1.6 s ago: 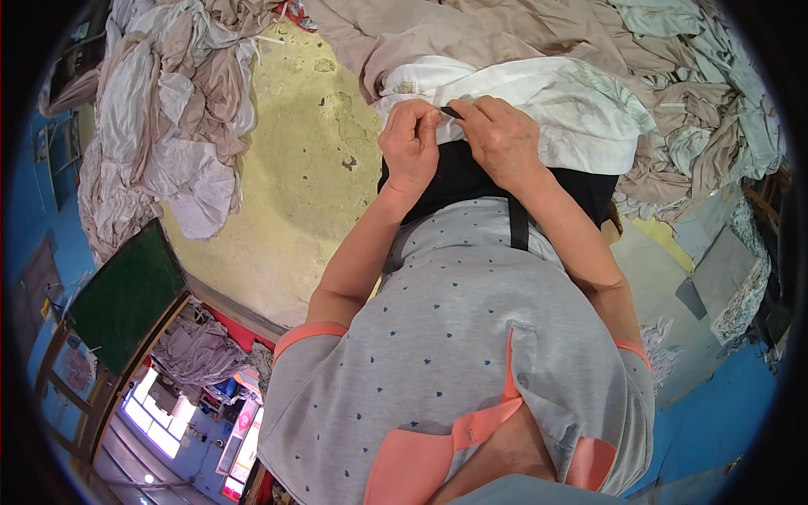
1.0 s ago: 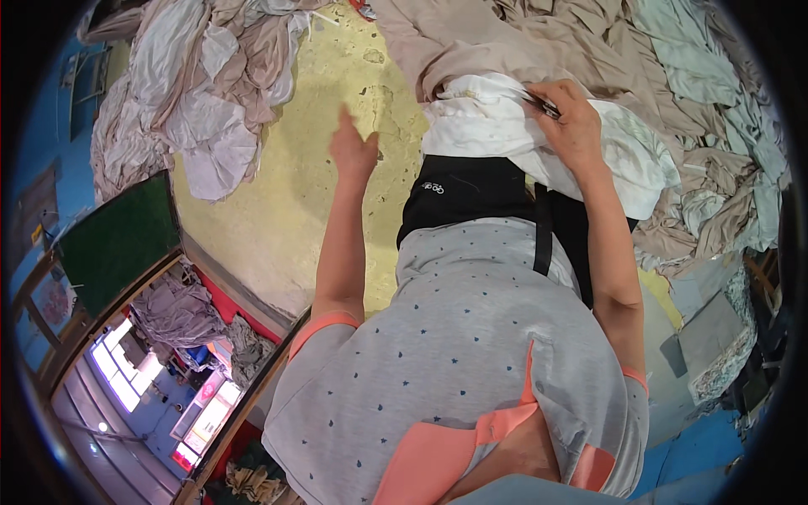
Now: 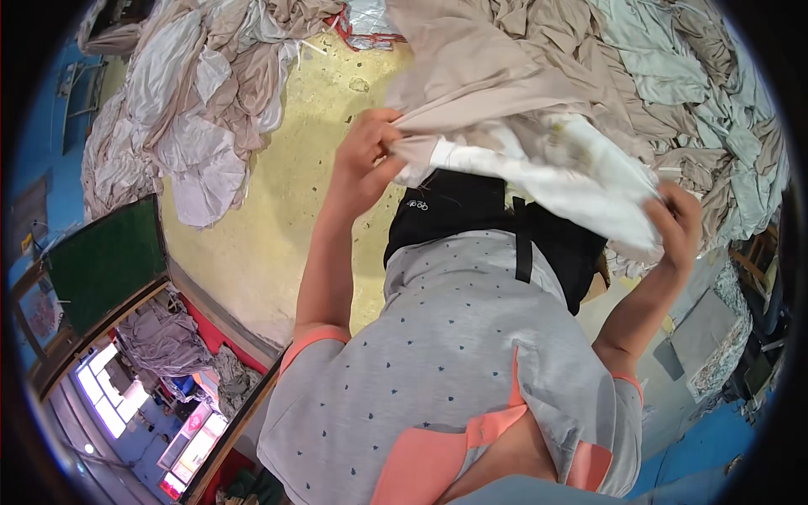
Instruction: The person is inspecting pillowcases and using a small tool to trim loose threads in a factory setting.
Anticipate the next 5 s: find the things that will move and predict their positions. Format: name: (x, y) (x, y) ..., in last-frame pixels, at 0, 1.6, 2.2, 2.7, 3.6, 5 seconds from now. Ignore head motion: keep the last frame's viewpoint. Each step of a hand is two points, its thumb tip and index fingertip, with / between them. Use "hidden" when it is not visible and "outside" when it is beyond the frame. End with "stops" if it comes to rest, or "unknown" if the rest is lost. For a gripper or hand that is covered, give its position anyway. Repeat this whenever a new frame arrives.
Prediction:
black thread snips: hidden (552, 93) (519, 125) (486, 157) (470, 162) (487, 155)
beige and white printed bedding cover: (511, 114) (492, 122) (486, 126) (493, 116) stops
left hand: (398, 159)/(400, 147) (401, 154)/(401, 148) (426, 152)/(424, 149) (444, 157)/(442, 153) (443, 160)/(444, 162) (449, 161)/(446, 162)
right hand: (647, 204)/(649, 191) (524, 94)/(524, 99) (621, 273)/(623, 273) (472, 162)/(468, 138) (473, 173)/(474, 153) (486, 161)/(487, 147)

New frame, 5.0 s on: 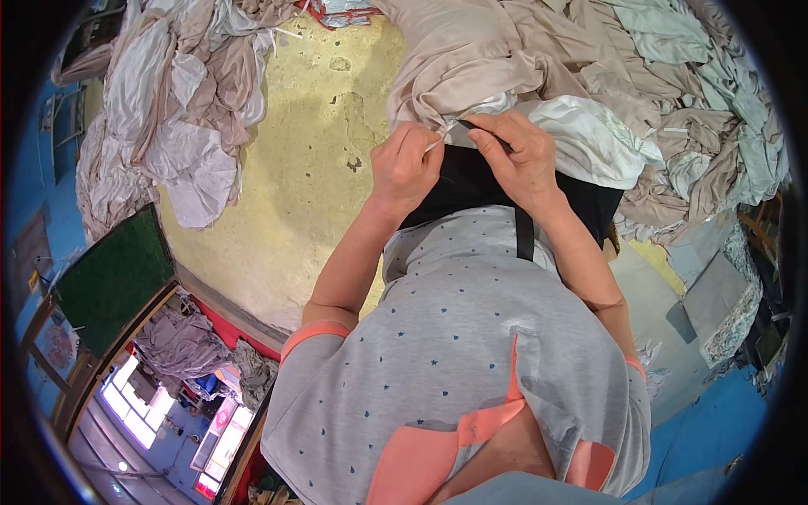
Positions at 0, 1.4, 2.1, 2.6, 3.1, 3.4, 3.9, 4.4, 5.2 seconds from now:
black thread snips: (477, 129) (500, 139) (504, 133) (477, 147) (477, 147) (477, 147) (464, 73) (525, 155) (511, 154)
beige and white printed bedding cover: (480, 83) (474, 91) (477, 89) (476, 90) (475, 92) (475, 92) (456, 100) (460, 109) (455, 121)
left hand: (437, 138)/(433, 140) (442, 143)/(444, 145) (451, 136)/(447, 139) (444, 138)/(441, 137) (447, 142)/(447, 144) (447, 142)/(447, 144) (430, 160)/(431, 161) (386, 176)/(386, 179) (410, 192)/(409, 194)
right hand: (477, 135)/(476, 119) (479, 139)/(482, 140) (481, 131)/(490, 128) (479, 154)/(476, 127) (480, 154)/(477, 133) (480, 154)/(476, 133) (460, 81)/(454, 54) (531, 149)/(521, 139) (516, 153)/(495, 138)

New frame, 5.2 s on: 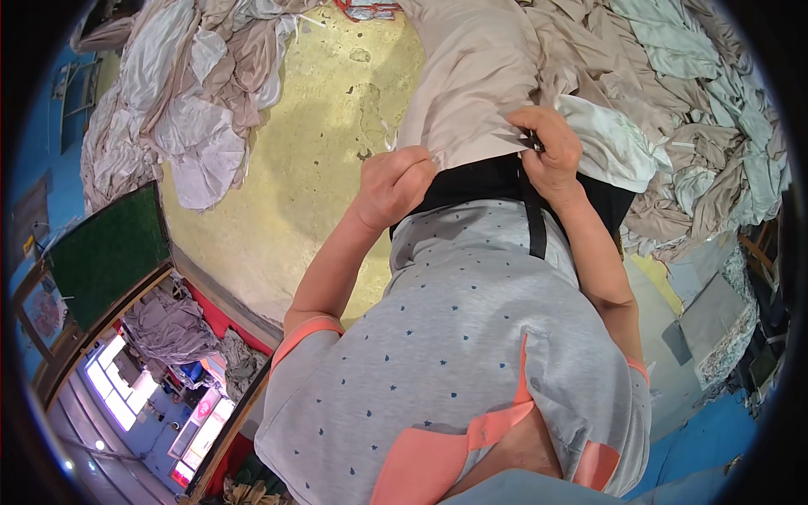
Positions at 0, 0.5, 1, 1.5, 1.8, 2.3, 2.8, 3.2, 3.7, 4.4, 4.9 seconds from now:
black thread snips: (532, 139) (580, 124) (620, 65) (636, 44) (612, 53) (499, 80) (536, 54) (561, 65) (561, 127) (596, 84) (681, 300)
beige and white printed bedding cover: (480, 101) (490, 95) (515, 77) (495, 58) (501, 65) (471, 68) (493, 55) (514, 67) (530, 76) (528, 78) (536, 75)
left hand: (429, 169)/(429, 167) (444, 156)/(442, 151) (436, 118)/(431, 119) (359, 103)/(358, 104) (394, 91)/(394, 94) (402, 86)/(401, 89) (497, 88)/(488, 57) (504, 91)/(498, 54) (502, 79)/(497, 74) (502, 82)/(499, 79) (458, 59)/(459, 60)
right hand: (536, 140)/(517, 121) (558, 130)/(552, 116) (592, 76)/(596, 81) (616, 55)/(612, 55) (595, 65)/(604, 65) (482, 78)/(482, 67) (514, 56)/(509, 64) (543, 74)/(549, 83) (551, 144)/(546, 150) (578, 101)/(581, 112) (671, 298)/(664, 300)

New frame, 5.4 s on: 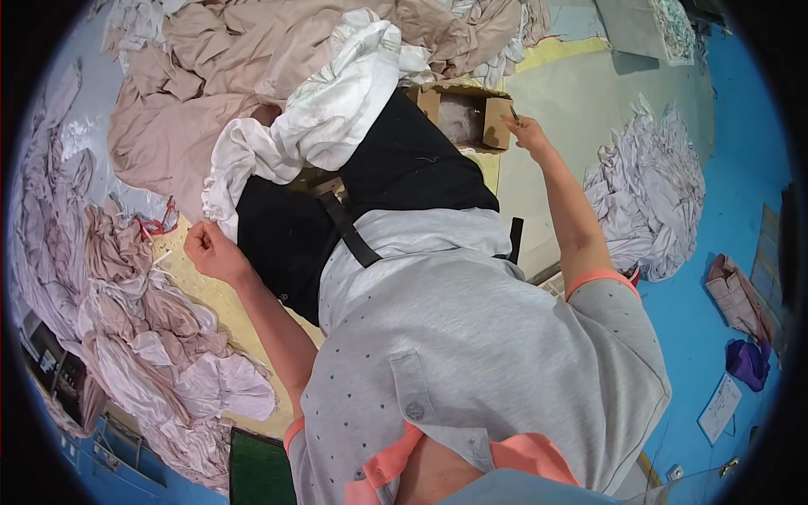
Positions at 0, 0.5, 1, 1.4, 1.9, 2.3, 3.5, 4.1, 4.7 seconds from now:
black thread snips: (514, 115) (406, 119) (204, 169) (226, 135) (234, 131) (236, 146) (223, 116) (265, 71) (549, 104)
beige and white printed bedding cover: (265, 133) (237, 153) (211, 217) (214, 217) (226, 199) (218, 209) (234, 195) (230, 199) (227, 201)
left hand: (207, 222)/(206, 224) (209, 231)/(207, 231) (202, 261)/(201, 262) (200, 281)/(202, 287) (220, 257)/(220, 256) (207, 278)/(209, 279) (211, 288)/(214, 293) (210, 285)/(213, 289) (222, 256)/(212, 257)
right hand: (503, 122)/(500, 121) (500, 87)/(492, 75) (200, 189)/(188, 180) (231, 162)/(242, 153) (234, 153)/(226, 144) (242, 171)/(243, 155) (222, 151)/(226, 146) (259, 95)/(261, 91) (534, 99)/(537, 102)

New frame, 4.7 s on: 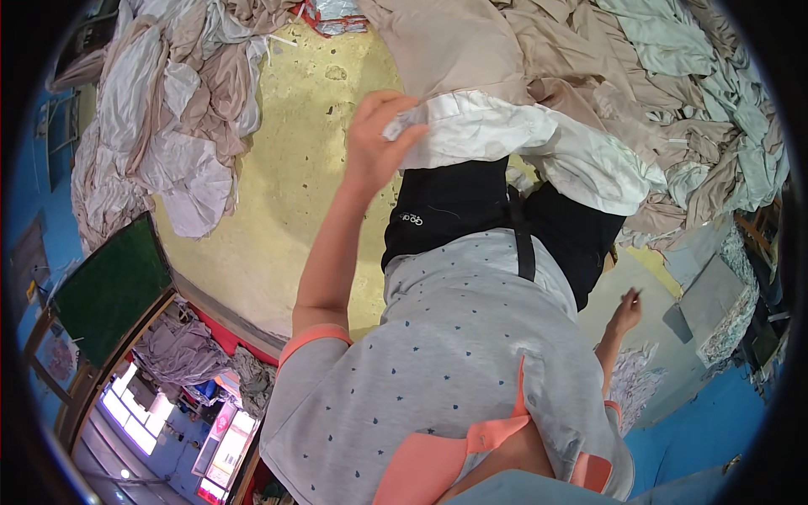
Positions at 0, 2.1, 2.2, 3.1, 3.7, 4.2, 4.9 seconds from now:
black thread snips: (635, 297) hidden hidden (495, 130) (492, 122) (479, 126) (467, 128)
beige and white printed bedding cover: (486, 107) (497, 113) (496, 114) (477, 101) (464, 100) (469, 102) (473, 103)
left hand: (417, 122)/(409, 110) (461, 126)/(459, 119) (460, 124)/(458, 119) (442, 125)/(442, 121) (463, 130)/(460, 123) (447, 123)/(447, 128) (448, 124)/(445, 130)
right hand: (634, 286)/(630, 287) (617, 234)/(625, 211) (608, 224)/(613, 199) (481, 137)/(491, 117) (473, 131)/(481, 137) (482, 140)/(485, 117) (480, 140)/(476, 121)

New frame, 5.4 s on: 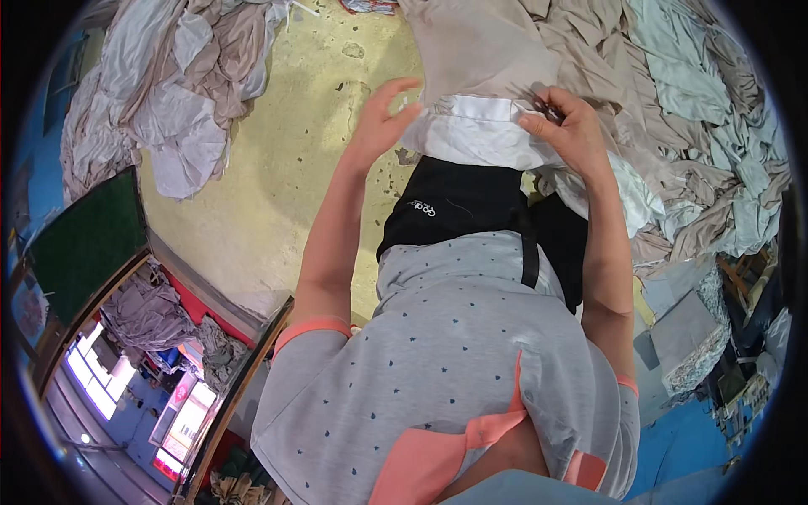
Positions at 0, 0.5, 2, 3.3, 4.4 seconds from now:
black thread snips: (545, 109) (629, 116) (620, 104) (502, 112) (470, 144)
beige and white printed bedding cover: (486, 107) (508, 106) (491, 94) (521, 87) (510, 90)
left hand: (418, 113)/(414, 84) (414, 114)/(410, 113) (373, 83)/(378, 85) (441, 141)/(439, 120) (432, 130)/(436, 137)
right hand: (526, 123)/(536, 107) (606, 118)/(607, 117) (601, 104)/(600, 105) (483, 116)/(491, 123) (471, 159)/(478, 136)

